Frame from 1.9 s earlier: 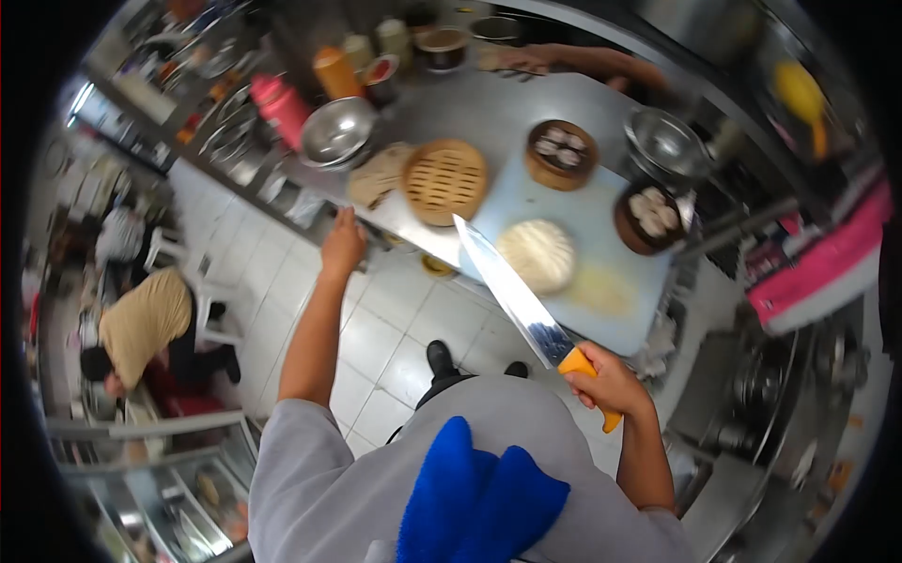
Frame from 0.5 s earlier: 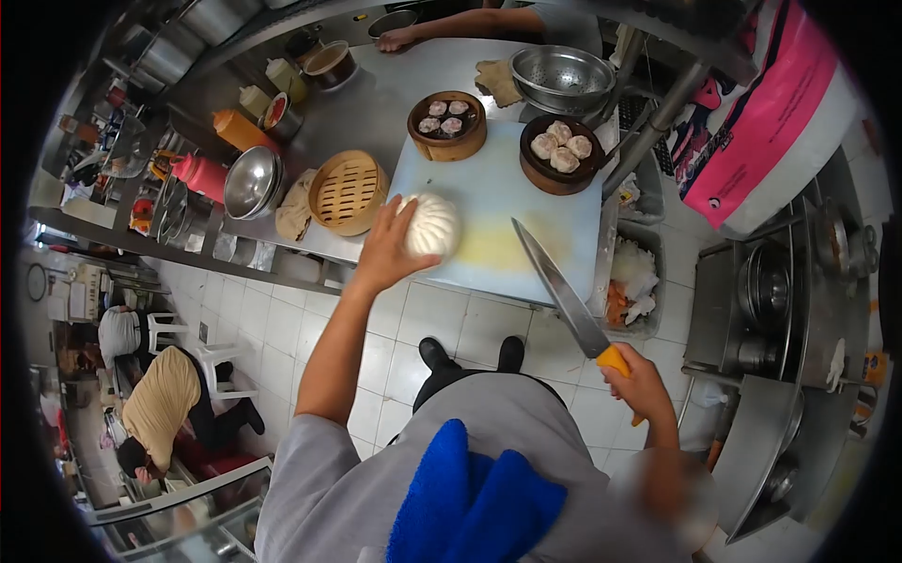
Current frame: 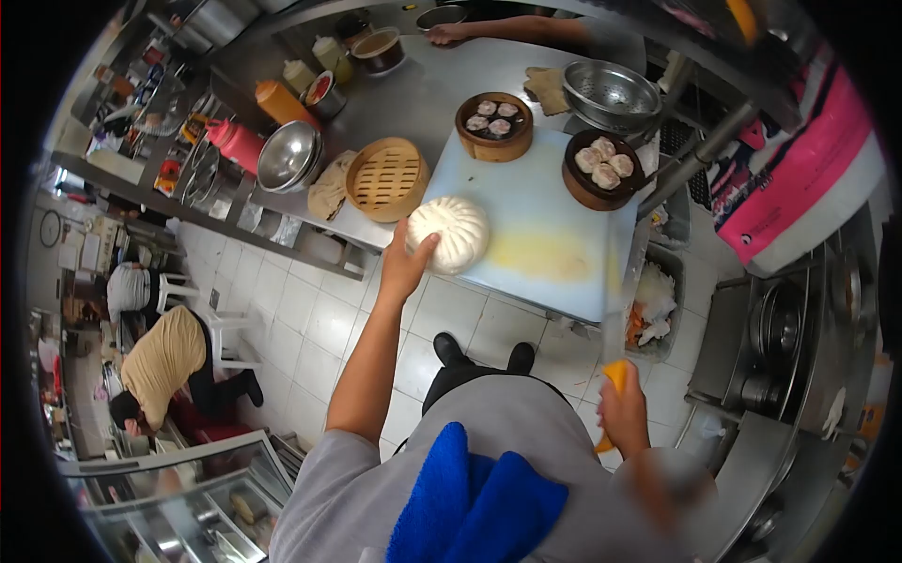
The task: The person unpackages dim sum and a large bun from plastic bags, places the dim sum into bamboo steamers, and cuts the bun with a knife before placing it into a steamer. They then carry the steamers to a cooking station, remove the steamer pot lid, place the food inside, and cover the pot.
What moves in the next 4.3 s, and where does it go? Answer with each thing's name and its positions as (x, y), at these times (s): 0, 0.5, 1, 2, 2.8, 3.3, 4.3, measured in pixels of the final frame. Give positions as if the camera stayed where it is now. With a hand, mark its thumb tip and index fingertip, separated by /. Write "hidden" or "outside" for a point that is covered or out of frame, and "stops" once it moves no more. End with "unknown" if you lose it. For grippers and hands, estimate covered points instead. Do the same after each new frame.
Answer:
knife with orange handle: (615, 331) (608, 306) (536, 289) (618, 330) (568, 270) (557, 266) (549, 255)
large white pleated bun: (448, 234) (500, 234) stops
left hand: (435, 239)/(407, 219) (463, 250)/(441, 222) (540, 332)/(560, 321) (440, 205)/(421, 194) (481, 225)/(475, 213) (492, 230)/(488, 218) (491, 230)/(487, 216)
right hand: (604, 382)/(611, 363) (617, 372)/(627, 353) (557, 364)/(562, 354) (623, 399)/(627, 390) (601, 326)/(617, 313) (598, 321)/(618, 305) (593, 307)/(613, 290)

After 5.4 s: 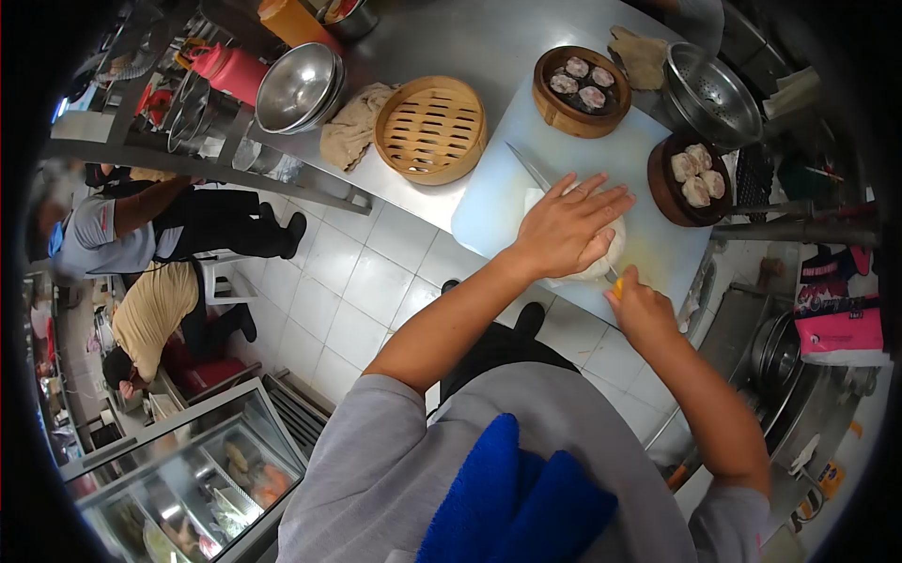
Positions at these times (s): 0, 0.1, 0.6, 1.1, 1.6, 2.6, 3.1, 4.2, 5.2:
knife with orange handle: (581, 236) (575, 222) (639, 324) (692, 365) (669, 333) (656, 325) (653, 313) (610, 239) (658, 253)
large white pleated bun: (578, 234) (578, 233) (585, 243) (582, 233) (610, 252) (614, 247) (613, 245) (617, 242) (588, 251)
left hand: (609, 234)/(627, 199) (610, 238)/(629, 206) (605, 241)/(625, 206) (531, 264)/(591, 194) (596, 307)/(597, 231) (594, 292)/(611, 230) (596, 289)/(612, 229) (608, 306)/(654, 249) (579, 310)/(630, 264)
right hand: (610, 297)/(630, 285) (604, 291)/(625, 279) (660, 389)/(680, 371) (681, 426)/(693, 426) (667, 401)/(680, 390) (661, 401)/(682, 390) (661, 400)/(681, 394) (614, 308)/(636, 301) (660, 315)/(679, 289)

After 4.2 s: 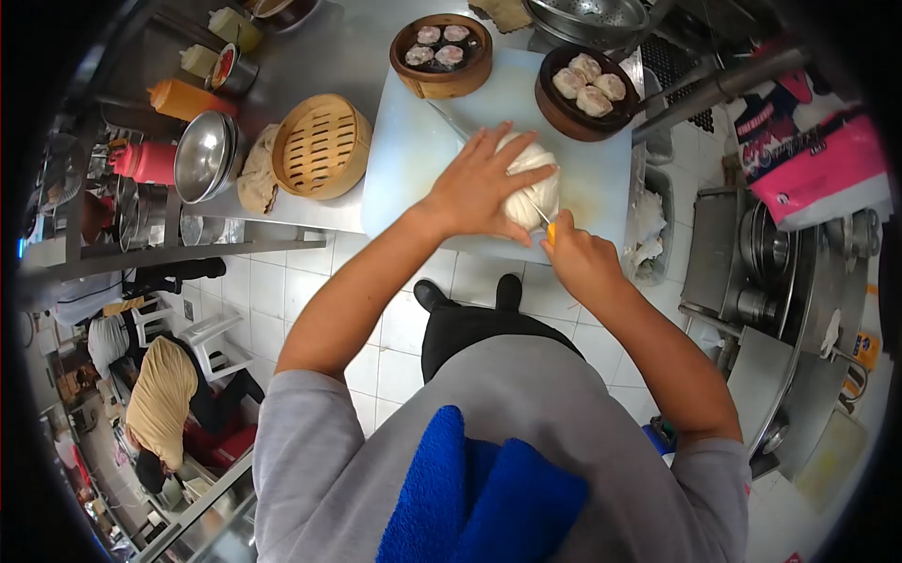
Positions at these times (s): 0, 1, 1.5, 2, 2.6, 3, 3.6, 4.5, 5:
knife with orange handle: (510, 180) (562, 170) stops
large white pleated bun: (517, 180) (488, 200) (474, 198) (298, 143) (307, 143) (307, 143) (307, 141) (314, 157) (314, 157)
left hand: (530, 247)/(554, 171) (502, 261)/(531, 195) (460, 258)/(426, 177) (286, 197)/(258, 128) (271, 186)/(262, 155) (272, 165)/(266, 148) (308, 184)/(285, 140) (279, 166)/(284, 156) (280, 142)/(295, 141)
right hand: (544, 248)/(566, 232) (599, 238)/(607, 203) (495, 186)/(501, 149) (300, 125)/(326, 96) (342, 125)/(361, 99) (348, 139)/(364, 101) (313, 175)/(305, 118) (421, 103)/(437, 68) (434, 93)/(445, 73)

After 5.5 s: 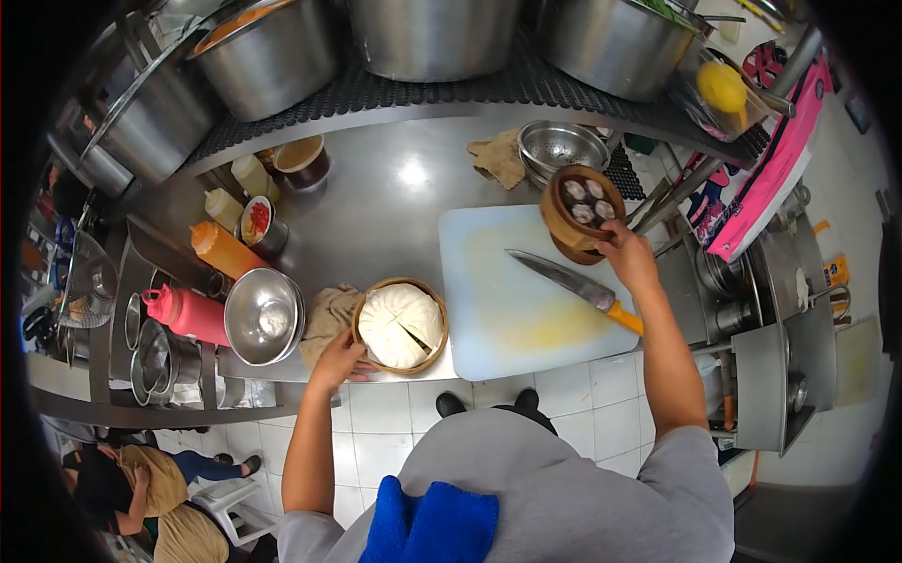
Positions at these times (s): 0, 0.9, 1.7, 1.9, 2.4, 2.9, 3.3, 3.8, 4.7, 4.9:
large white pleated bun: (400, 324) (400, 324) (400, 324) (400, 324) (400, 324) (392, 319) (518, 349) (787, 303) (835, 213) (823, 190)
light bamboo steamer with slatted base: (400, 328) (400, 328) (400, 328) (400, 328) (401, 327) (396, 323) (498, 353) (777, 308) (830, 213) (819, 191)
bamboo steamer with dark-wrapped dumplings: (584, 207) (593, 211) (533, 352) (493, 462) outside (488, 560) (563, 515) (720, 349) (730, 162) (725, 144)
dark brown steamer with pale dumplings: (579, 246) (591, 236) hidden hidden hidden hidden hidden (714, 375) (732, 182) (727, 163)
left hand: (362, 348)/(362, 332) (567, 190)/(563, 199) (481, 382)/(493, 355) (445, 493)/(449, 464) outside/(447, 561) outside/(458, 554) (514, 535)/(522, 509) (690, 359)/(694, 341) (711, 160)/(713, 163) (706, 142)/(708, 146)
right hand: (597, 245)/(604, 227) (630, 229)/(616, 228) (590, 331)/(564, 325) (533, 413)/(506, 397) (447, 374)/(432, 355) (429, 359)/(425, 346) (603, 396)/(609, 380) (797, 334)/(804, 326) (839, 246)/(841, 239) (831, 220)/(831, 212)

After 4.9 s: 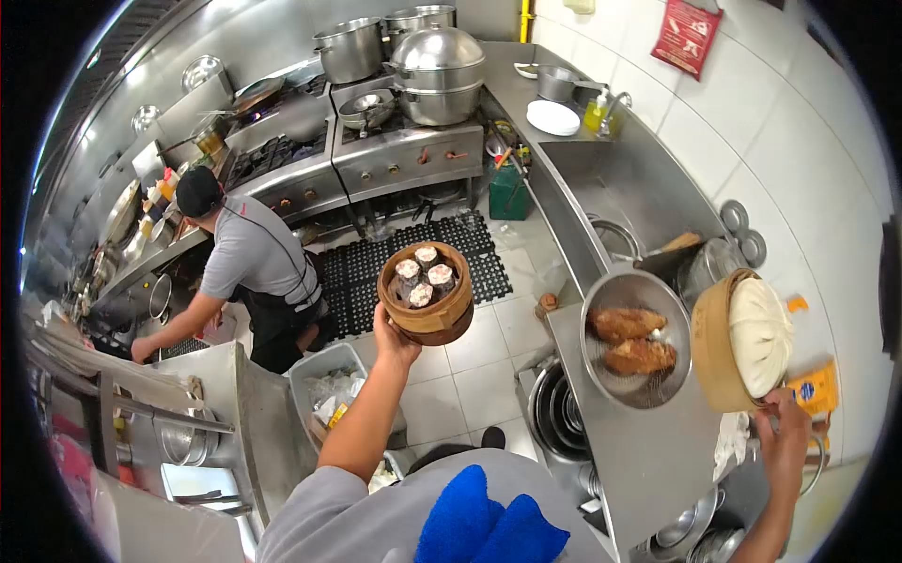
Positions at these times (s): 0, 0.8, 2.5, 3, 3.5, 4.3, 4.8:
large white pleated bun: (758, 336) (559, 107) hidden hidden hidden (476, 32) (445, 54)
light bamboo steamer with slatted base: (738, 342) (550, 118) hidden hidden hidden (474, 38) (446, 59)
bamboo steamer with dark-wrapped dumplings: (426, 286) (435, 116) (502, 75) stops
dark brown steamer with pale dumplings: (433, 328) (448, 164) (518, 112) stops
domed steel pot lid: (440, 55) (440, 55) (440, 55) hidden hidden (370, 10) (346, 28)
left hand: (383, 299)/(409, 290) (412, 131)/(431, 130) unknown
right hand: (765, 414)/(772, 400) (592, 148)/(589, 136) unknown

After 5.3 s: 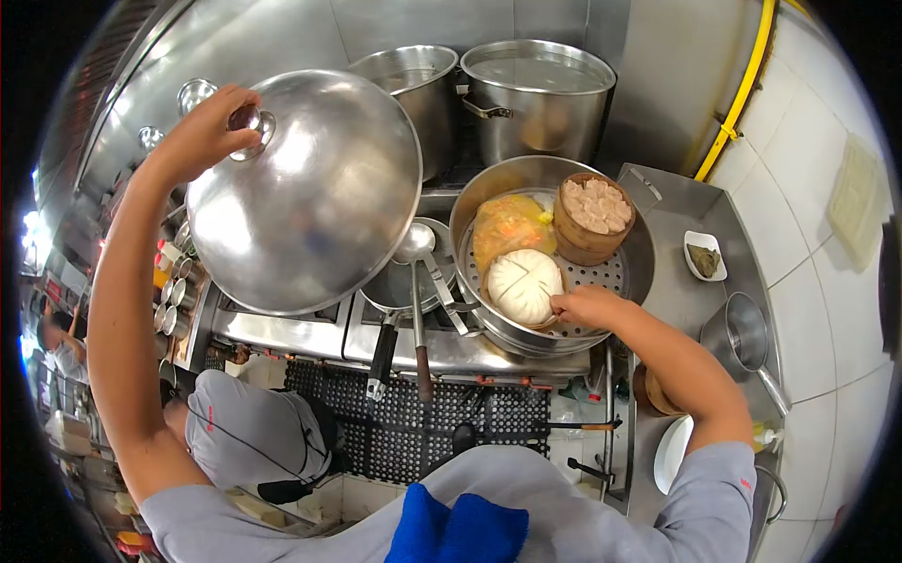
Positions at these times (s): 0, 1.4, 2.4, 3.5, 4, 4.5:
large white pleated bun: (524, 284) (511, 270) stops
light bamboo steamer with slatted base: (524, 293) (510, 278) stops
bamboo steamer with dark-wrapped dumplings: (655, 387) (680, 375) (699, 460) stops
dark brown steamer with pale dumplings: (654, 386) (654, 386) (654, 386) (643, 283) (588, 294) (584, 298)
domed steel pot lid: (304, 191) (337, 224) (351, 229) (322, 246) (316, 252) (324, 242)
left hand: (250, 137)/(253, 107) (261, 169)/(274, 139) (276, 172)/(285, 144) (266, 196)/(264, 170) (265, 204)/(262, 177) (254, 195)/(262, 165)
right hand: (565, 317)/(564, 312) (703, 391)/(700, 401) (730, 464)/(729, 466) (652, 333)/(661, 318) (582, 309)/(588, 298) (749, 352)/(746, 352)

